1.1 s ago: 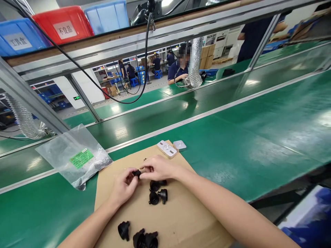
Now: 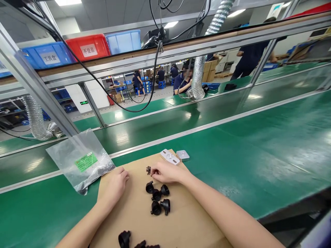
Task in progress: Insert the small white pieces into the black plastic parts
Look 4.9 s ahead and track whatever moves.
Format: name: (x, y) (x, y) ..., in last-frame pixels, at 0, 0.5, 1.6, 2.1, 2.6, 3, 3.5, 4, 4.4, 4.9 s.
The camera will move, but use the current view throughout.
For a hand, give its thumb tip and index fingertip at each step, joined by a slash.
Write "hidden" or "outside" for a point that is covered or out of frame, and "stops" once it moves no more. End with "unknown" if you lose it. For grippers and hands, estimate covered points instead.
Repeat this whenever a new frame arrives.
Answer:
black plastic part: (125, 239) (125, 239) (125, 239) (125, 239) (125, 239) (129, 219) (138, 177) (140, 176) stops
left hand: (126, 175)/(128, 182) (133, 180)/(134, 188) (140, 177)/(139, 184) (139, 177)/(136, 184) (142, 195)/(137, 197) (130, 227)/(135, 221) (141, 180)/(140, 172) (142, 182)/(141, 172) (142, 182)/(140, 173) (139, 179)/(138, 171)
right hand: (157, 176)/(153, 178) (156, 175)/(155, 178) (142, 177)/(139, 181) (141, 181)/(137, 183) (143, 177)/(142, 180) (144, 187)/(142, 190) (143, 179)/(141, 181) (143, 177)/(146, 182) (143, 177)/(146, 182) (144, 175)/(143, 176)

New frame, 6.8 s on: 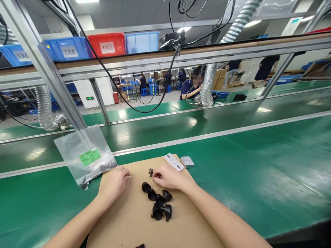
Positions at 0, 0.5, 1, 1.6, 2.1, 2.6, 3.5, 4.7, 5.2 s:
black plastic part: outside outside outside outside outside outside outside (140, 171) (141, 173)
left hand: (126, 174)/(129, 179) (129, 176)/(129, 183) (142, 179)/(138, 182) (142, 179)/(139, 184) (141, 179)/(136, 184) (142, 180)/(137, 184) outside (142, 176)/(140, 168) (144, 180)/(140, 169)

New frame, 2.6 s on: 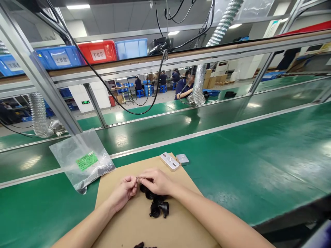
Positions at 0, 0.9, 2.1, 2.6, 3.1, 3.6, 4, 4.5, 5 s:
black plastic part: outside outside (137, 172) (138, 174) (138, 173) (139, 175) (139, 177) (139, 187) hidden
left hand: (139, 181)/(135, 185) outside/(142, 247) (139, 176)/(137, 168) (141, 180)/(137, 170) (139, 179)/(138, 170) (137, 179)/(139, 173) (137, 180)/(140, 174) (136, 180)/(141, 178) (139, 187)/(145, 180)
right hand: (141, 180)/(137, 184) (143, 178)/(143, 180) (142, 174)/(141, 177) (143, 176)/(144, 180) (142, 175)/(144, 179) (142, 178)/(146, 182) (143, 180)/(147, 184) (146, 170)/(144, 174) (141, 223)/(140, 191)

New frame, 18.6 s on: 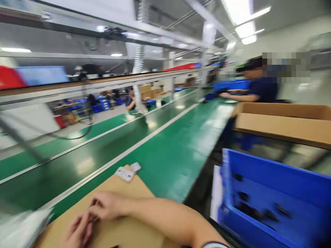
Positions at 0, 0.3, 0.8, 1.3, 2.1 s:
right hand: (87, 214)/(87, 215) (89, 213)/(90, 215) (88, 215)/(90, 217) (88, 215)/(86, 219) (89, 217)/(85, 224)

